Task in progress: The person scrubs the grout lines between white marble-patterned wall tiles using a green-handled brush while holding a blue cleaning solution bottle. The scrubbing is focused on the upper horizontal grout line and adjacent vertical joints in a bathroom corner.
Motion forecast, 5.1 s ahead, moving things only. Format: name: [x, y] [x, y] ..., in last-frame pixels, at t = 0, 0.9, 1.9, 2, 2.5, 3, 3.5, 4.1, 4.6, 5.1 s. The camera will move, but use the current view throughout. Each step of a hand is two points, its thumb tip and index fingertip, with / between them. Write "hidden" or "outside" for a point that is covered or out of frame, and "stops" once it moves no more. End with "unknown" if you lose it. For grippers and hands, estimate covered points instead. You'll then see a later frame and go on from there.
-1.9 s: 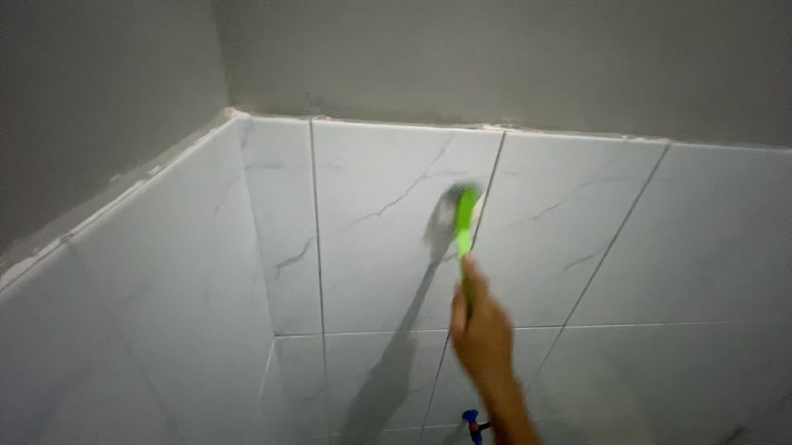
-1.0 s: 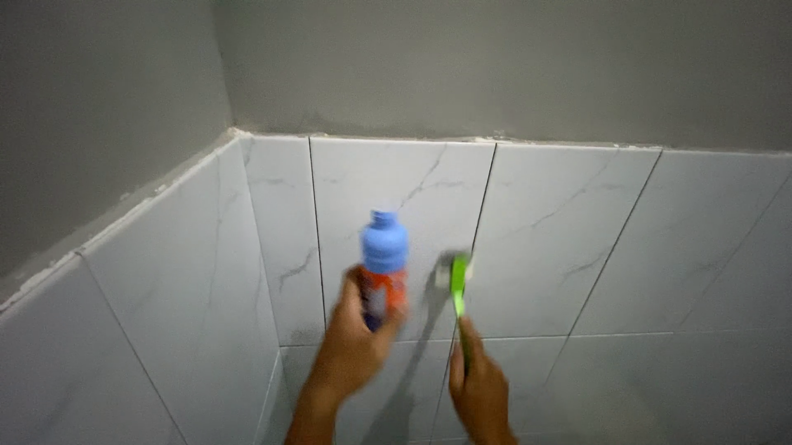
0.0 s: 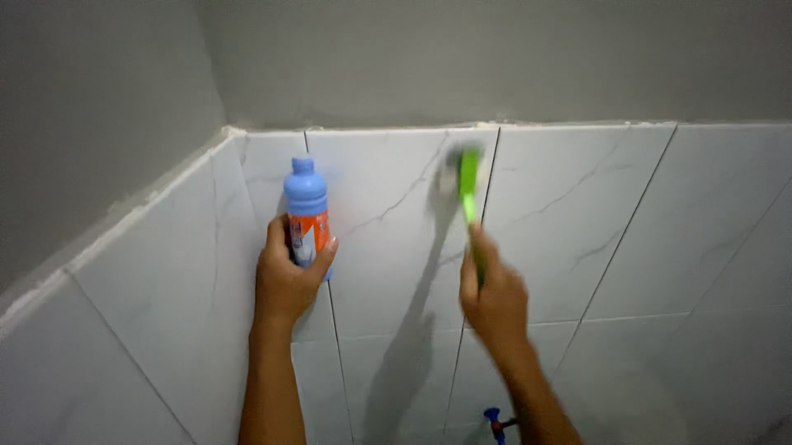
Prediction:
green-handled scrub brush: [470, 209] [436, 172] [423, 330] [426, 319] [441, 267] [457, 174] [437, 312] [440, 317] [483, 187] [472, 254]
blue cleaner bottle with orange label: [308, 218] [300, 226] [301, 230] [298, 230] [299, 228] [300, 223] [302, 230] stops
right hand: [468, 264]/[473, 229] [438, 228]/[439, 195] [427, 369]/[431, 338] [429, 362]/[434, 330] [444, 315]/[447, 281] [460, 234]/[463, 195] [441, 350]/[446, 320] [445, 362]/[450, 328] [482, 242]/[491, 208] [471, 295]/[477, 269]

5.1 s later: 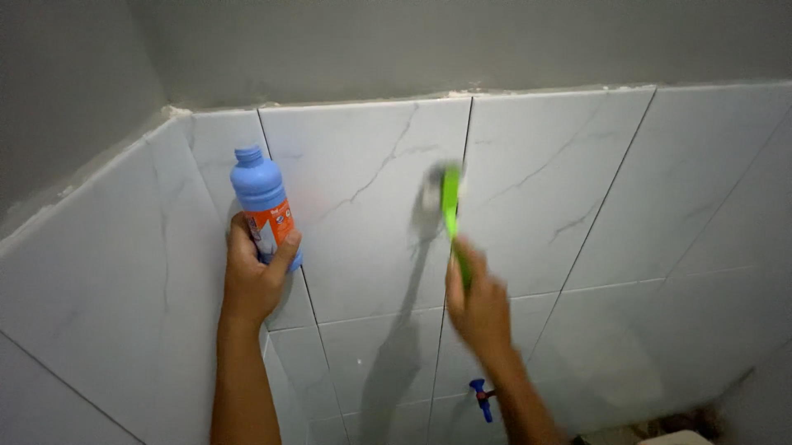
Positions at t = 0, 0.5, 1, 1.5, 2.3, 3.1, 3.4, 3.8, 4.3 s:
green-handled scrub brush: [452, 225] [444, 293] [456, 139] [418, 225] [416, 163] [439, 129] [415, 229] [476, 112] [437, 276]
right hand: [451, 267]/[457, 240] [443, 329]/[447, 305] [452, 197]/[455, 165] [440, 269]/[429, 235] [452, 213]/[438, 191] [475, 182]/[455, 155] [461, 263]/[434, 240] [505, 161]/[499, 144] [480, 291]/[453, 277]

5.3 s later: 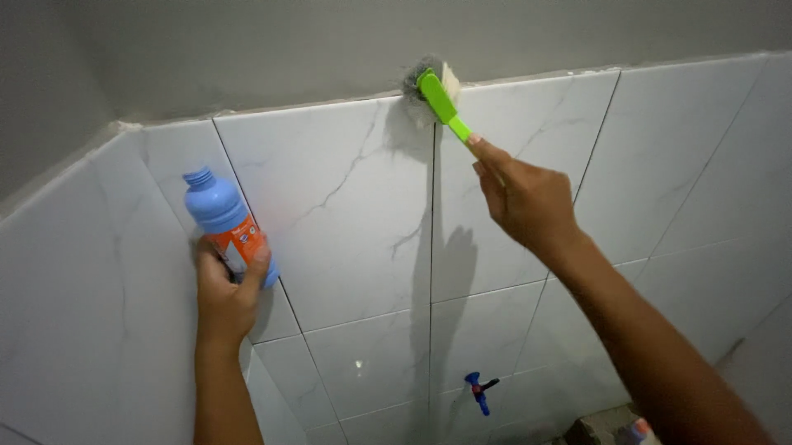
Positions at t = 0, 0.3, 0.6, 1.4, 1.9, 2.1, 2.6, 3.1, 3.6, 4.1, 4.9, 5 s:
green-handled scrub brush: [459, 129] [450, 278] [449, 219] [425, 181] [418, 318] [419, 229] [419, 305] [417, 136] [421, 286] [404, 283] [389, 309] [390, 321]
blue cleaner bottle with orange label: [231, 227] [243, 238] [240, 233] [239, 237] [239, 241] [234, 241] [236, 245] stops
left hand: [268, 257]/[240, 241] [278, 261]/[247, 241] [276, 260]/[245, 241] [272, 261]/[244, 242] [268, 266]/[242, 245] [265, 266]/[239, 244] [264, 269]/[238, 246] [269, 266]/[240, 248] [268, 270]/[239, 247] stops
right hand: [479, 172]/[474, 153] [466, 313]/[462, 287] [454, 262]/[455, 238] [431, 230]/[431, 203] [423, 347]/[428, 322] [425, 268]/[428, 249] [422, 338]/[426, 316] [417, 182]/[418, 160] [425, 322]/[425, 304] [409, 327]/[413, 298] [394, 347]/[399, 317] [396, 357]/[400, 330]

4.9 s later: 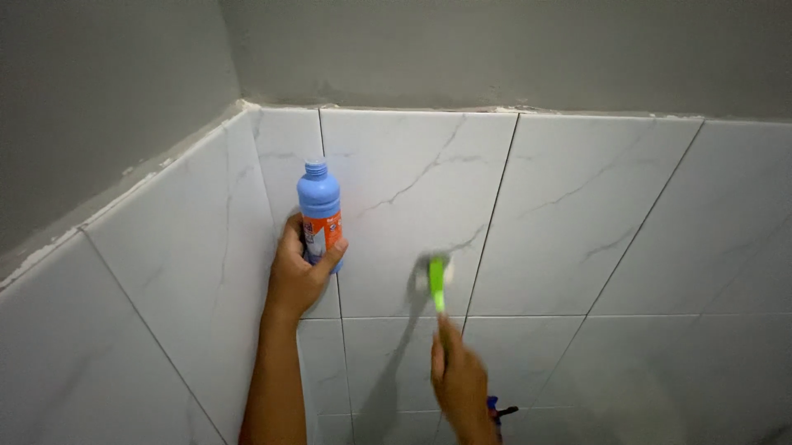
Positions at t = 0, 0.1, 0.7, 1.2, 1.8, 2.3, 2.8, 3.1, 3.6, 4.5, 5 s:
green-handled scrub brush: [439, 303] [437, 314] [435, 250] [413, 148] [377, 246] [352, 270] [335, 127] [344, 287] [333, 135] [450, 146] [347, 150]
blue cleaner bottle with orange label: [322, 216] [322, 216] [322, 213] [308, 209] [286, 208] [284, 206] [275, 211] [275, 217] stops
left hand: [342, 244]/[319, 215] [343, 246]/[318, 214] [343, 241]/[319, 215] [334, 231]/[309, 213] [315, 234]/[288, 222] [311, 230]/[277, 213] [305, 235]/[273, 221] [303, 241]/[274, 221] [310, 240]/[276, 223] [317, 241]/[284, 225] [316, 240]/[282, 229]
right hand: [438, 339]/[447, 313] [438, 349]/[445, 325] [428, 292]/[433, 269] [410, 205]/[415, 173] [370, 289]/[378, 261] [349, 308]/[351, 279] [337, 185]/[336, 146] [343, 323]/[346, 289] [333, 195]/[336, 162] [440, 198]/[447, 163] [359, 200]/[362, 166]

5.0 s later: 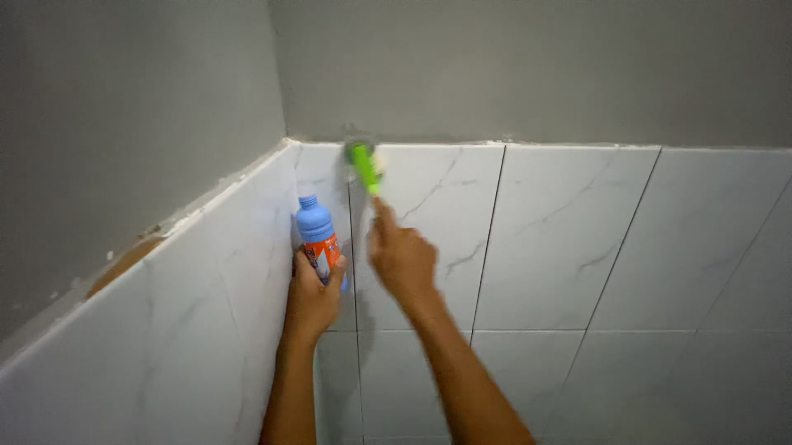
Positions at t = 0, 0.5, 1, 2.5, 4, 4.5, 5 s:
green-handled scrub brush: [372, 188] [408, 207] [527, 223] [515, 253] [374, 363] [372, 277] [385, 219]
blue cleaner bottle with orange label: [319, 242] [321, 245] [320, 248] [323, 256] stops
left hand: [347, 260]/[319, 253] [348, 261]/[321, 257] [347, 266]/[319, 259] [353, 271]/[325, 267] [345, 278]/[324, 259] stops
right hand: [382, 227]/[384, 200] [409, 250]/[412, 231] [505, 256]/[517, 232] [494, 283]/[506, 262] [372, 394]/[379, 365] [371, 319]/[376, 295] [383, 268]/[390, 236]

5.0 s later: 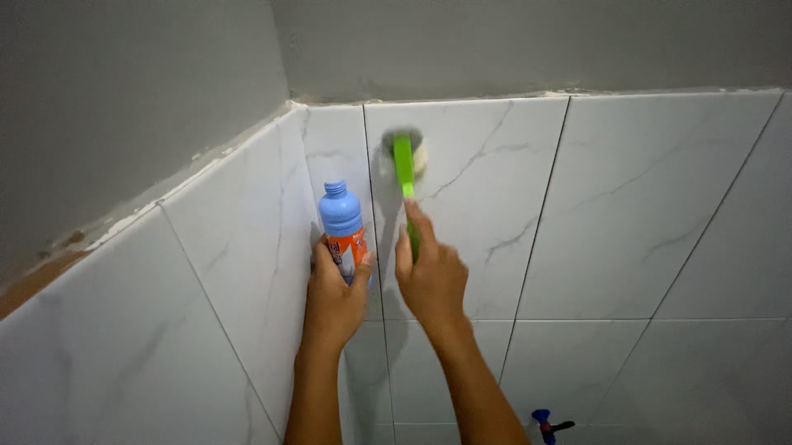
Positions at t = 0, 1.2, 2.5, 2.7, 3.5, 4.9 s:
green-handled scrub brush: [408, 190] [441, 352] [481, 338] [489, 316] [525, 262] [508, 341]
right hand: [407, 246]/[414, 210] [441, 378]/[447, 353] [479, 373]/[487, 342] [488, 353]/[497, 325] [523, 305]/[530, 279] [507, 358]/[515, 333]

